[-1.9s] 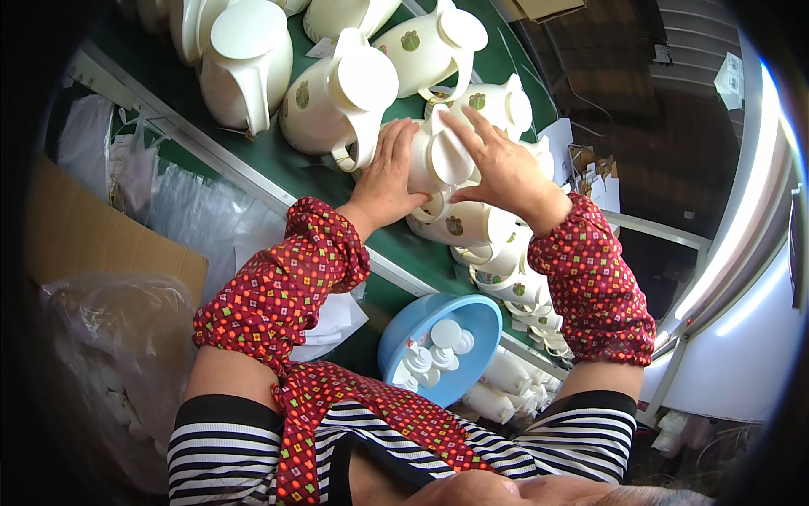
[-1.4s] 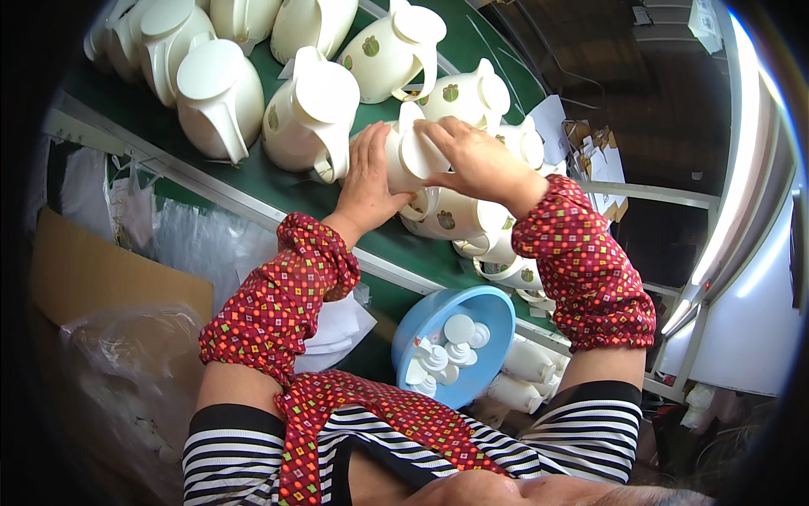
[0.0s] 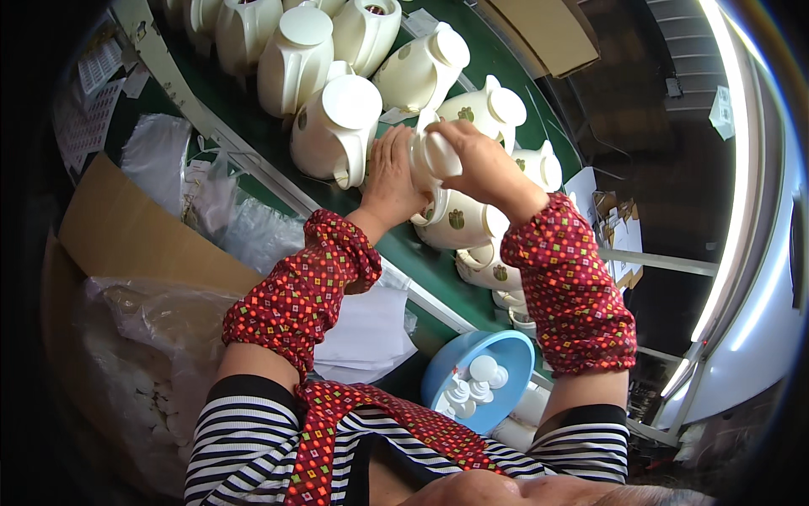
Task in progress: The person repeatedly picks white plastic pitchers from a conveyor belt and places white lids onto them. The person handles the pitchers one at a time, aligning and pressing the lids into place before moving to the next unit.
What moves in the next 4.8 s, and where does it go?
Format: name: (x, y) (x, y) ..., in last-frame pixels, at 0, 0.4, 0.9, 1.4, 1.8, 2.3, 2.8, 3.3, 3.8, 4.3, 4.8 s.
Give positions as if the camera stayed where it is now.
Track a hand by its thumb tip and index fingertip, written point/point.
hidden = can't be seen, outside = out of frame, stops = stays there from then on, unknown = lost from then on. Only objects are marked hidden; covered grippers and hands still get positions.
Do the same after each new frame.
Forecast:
white pitcher with leaf print: (407, 162) (417, 166) (418, 167) (413, 161) (412, 165) (410, 167) (414, 170) (443, 188) stops
round white lid: (441, 154) (442, 156) (443, 159) (440, 152) (439, 160) (443, 161) (454, 163) (466, 172) stops
white pitcher with leaf print: (478, 115) (478, 115) (478, 115) (478, 115) (478, 115) (478, 115) (478, 115) (478, 134) (479, 127) stops
round white lid: (508, 106) (508, 106) (508, 106) (508, 106) (508, 106) (508, 106) (508, 106) (516, 115) (511, 117) (517, 115) (521, 117)
left hand: (426, 189)/(406, 127) (427, 194)/(414, 131) (433, 194)/(416, 134) (429, 194)/(415, 136) (432, 192)/(414, 135) (430, 192)/(409, 138) (434, 198)/(414, 140) (451, 180)/(465, 126) (483, 168)/(481, 128) stops
right hand: (437, 171)/(432, 135) (444, 180)/(452, 129) (447, 166)/(451, 142) (421, 181)/(450, 135) (413, 171)/(430, 137) (406, 163)/(433, 140) (412, 183)/(432, 143) (488, 125)/(521, 102) (509, 141)/(504, 99) (500, 122)/(522, 104) (506, 144)/(508, 103)

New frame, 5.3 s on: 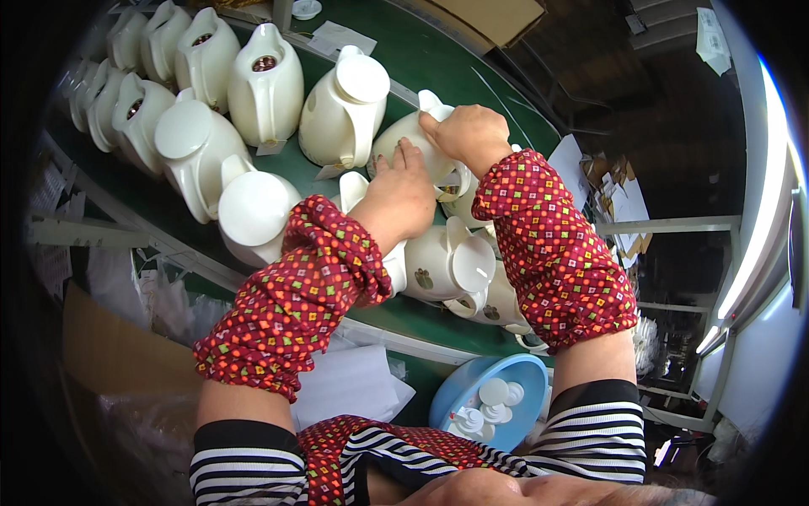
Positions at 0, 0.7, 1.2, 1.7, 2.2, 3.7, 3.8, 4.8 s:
white pitcher with leaf print: (415, 148) (356, 171) (356, 171) (356, 171) (356, 171) (356, 171) (356, 171) hidden
round white lid: (363, 78) (385, 79) (377, 81) (378, 85) (376, 79) (386, 97) (381, 92) (381, 92)
white pitcher with leaf print: (260, 223) (260, 223) (260, 223) (260, 223) (260, 223) (260, 223) (260, 223) (280, 228)
round white lid: (253, 209) (253, 209) (253, 209) (253, 209) (253, 209) (253, 209) (253, 209) (277, 223)
left hand: (424, 202)/(411, 151) (401, 185)/(388, 136) (403, 188)/(387, 137) (402, 189)/(386, 132) (406, 189)/(391, 147) (357, 210)/(357, 163) (244, 255)/(228, 199) (318, 260)/(257, 204)
right hand: (425, 120)/(457, 139) (387, 95)/(364, 68) (378, 104)/(352, 78) (383, 96)/(355, 78) (374, 103)/(383, 64) (339, 94)/(376, 81) (303, 199)/(296, 144) (303, 252)/(278, 171)

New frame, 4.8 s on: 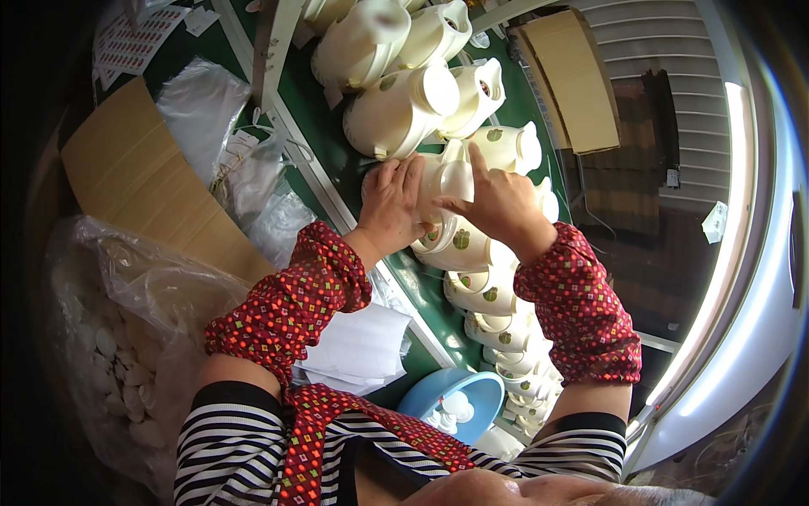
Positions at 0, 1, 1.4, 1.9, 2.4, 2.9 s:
white pitcher with leaf print: (422, 186) (430, 192) (424, 184) (430, 192) (422, 195) (426, 202)
left hand: (426, 225)/(423, 159) (429, 229)/(423, 162) (431, 223)/(423, 163) (427, 222)/(422, 161) (427, 222)/(424, 172) (426, 169)/(398, 102)
right hand: (449, 214)/(463, 152) (445, 219)/(454, 167) (439, 207)/(449, 162) (437, 188)/(458, 161) (433, 181)/(452, 173) (426, 101)/(459, 81)

